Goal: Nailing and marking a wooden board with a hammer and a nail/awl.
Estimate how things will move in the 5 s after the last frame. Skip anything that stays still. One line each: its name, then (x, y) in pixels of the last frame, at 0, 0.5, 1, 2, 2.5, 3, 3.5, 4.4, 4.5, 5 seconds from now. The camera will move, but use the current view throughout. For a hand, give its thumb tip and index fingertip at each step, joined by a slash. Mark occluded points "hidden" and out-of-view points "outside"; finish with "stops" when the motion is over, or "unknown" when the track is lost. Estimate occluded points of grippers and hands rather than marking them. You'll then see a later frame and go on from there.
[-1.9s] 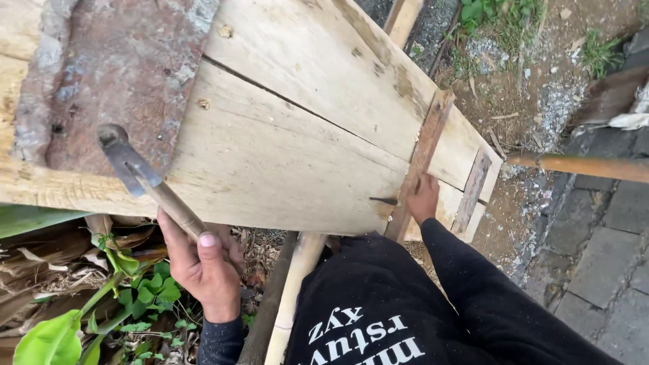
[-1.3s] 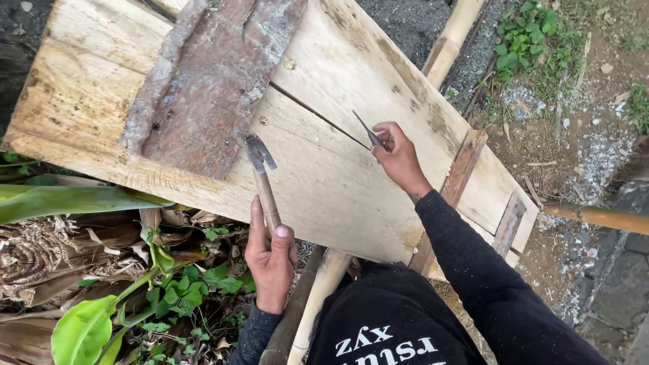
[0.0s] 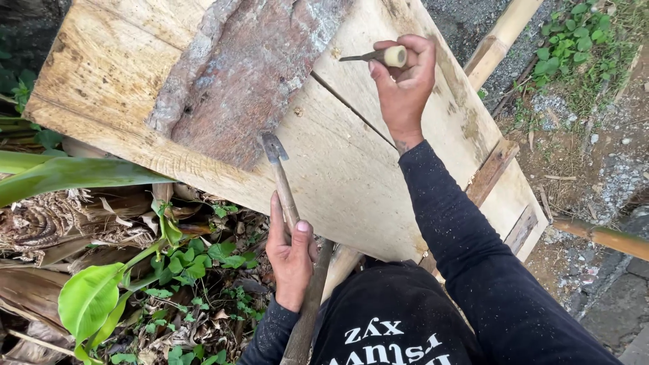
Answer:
claw hammer with wooden handle: (284, 190) (293, 186) (288, 137) (386, 30) (346, 51) (350, 41) (242, 89) (306, 72) (319, 66) (387, 52)
small chisel with pale handle: (377, 56) (372, 52) (375, 46) hidden hidden (363, 48) (399, 14) (367, 23) (350, 36) (351, 33)
left hand: (303, 222)/(275, 195) (309, 220)/(280, 192) (306, 192)/(272, 152) (347, 106)/(359, 39) (312, 101)/(329, 53) (325, 101)/(329, 46) (255, 157)/(218, 105) (305, 156)/(268, 96) (311, 154)/(275, 88) (341, 154)/(326, 80)
right hand: (374, 61)/(397, 42) (368, 58)/(379, 39) (370, 48)/(380, 32) (361, 46)/(366, 45) (353, 55)/(359, 44) (350, 56)/(357, 40) (401, 11)/outside (354, 33)/(360, 17) (354, 33)/(357, 18) (348, 39)/(351, 43)

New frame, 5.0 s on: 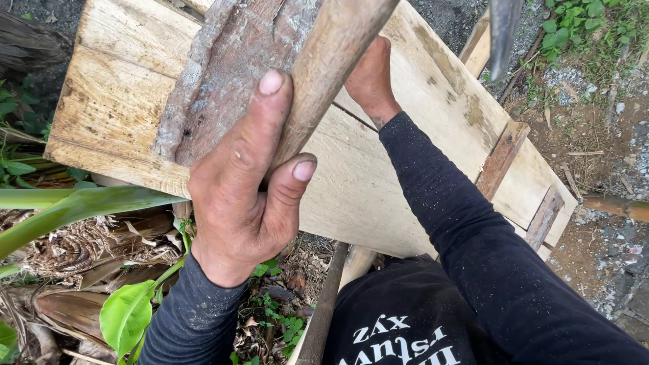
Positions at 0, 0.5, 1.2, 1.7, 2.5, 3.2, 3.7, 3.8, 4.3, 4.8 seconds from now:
claw hammer with wooden handle: (330, 56) (302, 57) (286, 64) (291, 67) (263, 92) (290, 81) (353, 89) (336, 82) (390, 99) (307, 91)
small chisel with pale handle: (330, 41) (330, 38) (317, 41) (334, 49) (353, 56) (345, 56) (348, 59) (340, 62) (353, 70) (347, 60)
left hand: (308, 153)/(275, 88) (290, 119)/(280, 65) (279, 123)/(266, 77) (293, 130)/(273, 82) (278, 158)/(240, 118) (295, 157)/(260, 107) (325, 154)/(329, 105) (317, 141)/(324, 92) (353, 158)/(365, 117) (311, 154)/(286, 109)
right hand: (329, 48)/(332, 51) (318, 48)/(326, 26) (311, 58)/(317, 41) (325, 60)/(328, 46) (347, 62)/(358, 52) (341, 61)/(349, 48) (340, 67)/(350, 55) (345, 65)/(351, 48) (348, 80)/(358, 63) (346, 35)/(348, 23)

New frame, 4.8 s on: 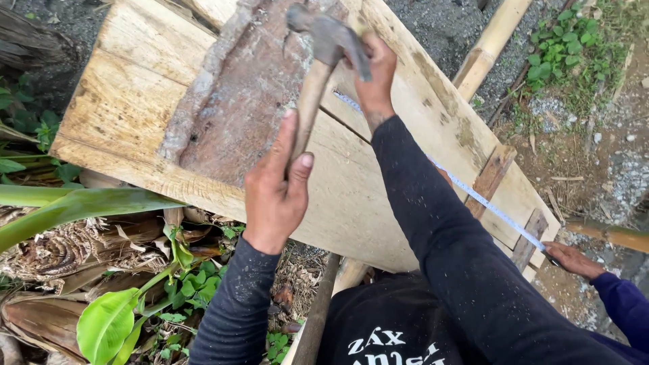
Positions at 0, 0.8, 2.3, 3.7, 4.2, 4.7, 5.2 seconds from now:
claw hammer with wooden handle: (310, 96) (285, 116) (242, 142) (257, 153) (268, 155) (386, 146) (378, 123)
small chisel with pale handle: (347, 68) (337, 51) (325, 79) (334, 54) (356, 57) (351, 64) (344, 66)
left hand: (312, 156)/(289, 113) (296, 178)/(262, 134) (258, 186)/(227, 157) (271, 188)/(241, 161) (276, 191)/(250, 166) (353, 185)/(348, 148) (345, 159)/(346, 126)
right hand: (347, 44)/(349, 32) (328, 65)/(327, 45) (320, 77)/(324, 66) (325, 60)/(330, 48) (347, 59)/(354, 50) (339, 70)/(342, 58) (334, 72)/(333, 58)

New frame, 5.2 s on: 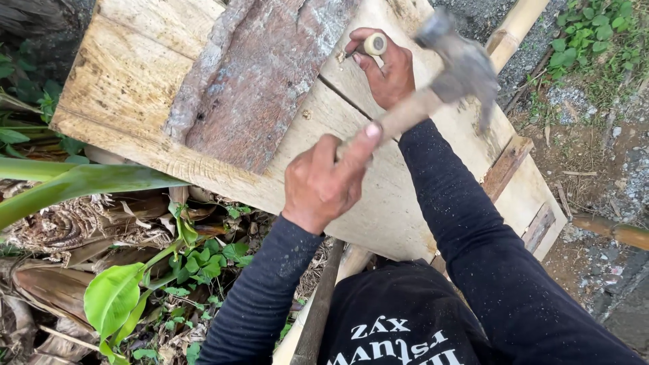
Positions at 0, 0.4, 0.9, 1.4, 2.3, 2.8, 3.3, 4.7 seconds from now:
claw hammer with wooden handle: (404, 114) (378, 81) (373, 78) (270, 152) (403, 159) (348, 79) (328, 60) (325, 54)
small chisel with pale handle: (365, 48) (364, 48) (362, 54) (353, 23) (369, 52) (357, 46) (364, 46) (360, 42)
left hand: (364, 151)/(370, 116) (363, 130)/(364, 91) (359, 139)/(354, 93) (297, 189)/(259, 159) (350, 163)/(372, 151) (331, 128)/(348, 95) (316, 129)/(305, 82) (316, 119)/(305, 66)
right hand: (353, 54)/(353, 38) (354, 57)/(353, 43) (350, 60)/(350, 49) (341, 27)/(340, 19) (360, 59)/(362, 53) (354, 56)/(353, 38) (350, 60)/(356, 37) (343, 57)/(345, 39)

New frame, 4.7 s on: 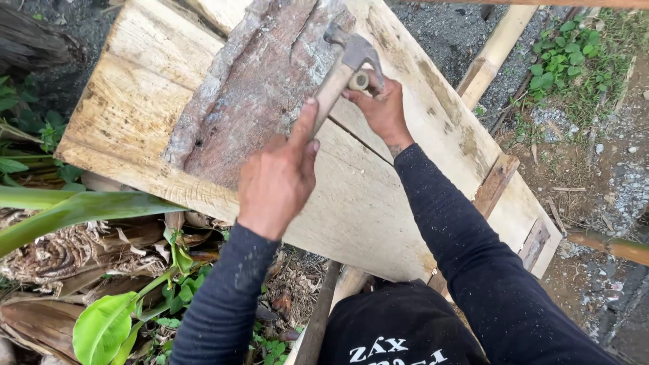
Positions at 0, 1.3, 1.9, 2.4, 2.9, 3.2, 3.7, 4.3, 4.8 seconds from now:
claw hammer with wooden handle: (330, 91) (259, 165) (385, 138) (390, 141) (311, 95) (249, 117) (258, 124) (271, 131) (266, 131)
small chisel with pale handle: (358, 81) (349, 87) (360, 79) (359, 85) (355, 87) (356, 65) (352, 69) (360, 81) (352, 61)
left hand: (319, 147)/(311, 101) (270, 205)/(242, 178) (362, 192)/(355, 151) (349, 166)/(362, 135) (308, 145)/(296, 107) (263, 161)/(233, 130) (267, 163)/(241, 132) (278, 171)/(252, 140) (274, 174)/(249, 144)
right hand: (342, 93)/(345, 78) (340, 91)/(346, 77) (353, 80)/(367, 74) (350, 88)/(364, 82) (359, 98)/(368, 81) (348, 37)/(354, 58) (338, 60)/(343, 60) (348, 63)/(349, 84) (356, 40)/(356, 45)

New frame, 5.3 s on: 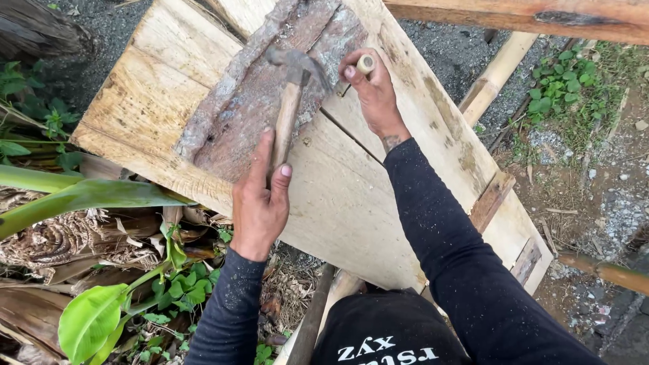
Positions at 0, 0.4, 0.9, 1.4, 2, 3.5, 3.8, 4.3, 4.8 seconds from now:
claw hammer with wooden handle: (287, 117) (343, 86) (365, 102) (331, 88) (367, 113) (240, 105) (240, 100) (246, 92) (239, 90)
left hand: (289, 165)/(265, 128) (328, 140)/(328, 96) (336, 153)/(341, 113) (317, 145)/(313, 103) (336, 163)/(326, 121) (258, 151)/(226, 119) (258, 148)/(227, 115) (258, 141)/(225, 106) (257, 141)/(224, 108)
right hand: (348, 69)/(348, 64) (346, 79)/(341, 69) (341, 83)/(343, 68) (375, 104)/(384, 83) (372, 106)/(384, 89) (373, 25)/(364, 57) (372, 36)/(364, 67) (374, 35)/(359, 58) (368, 34)/(358, 67)

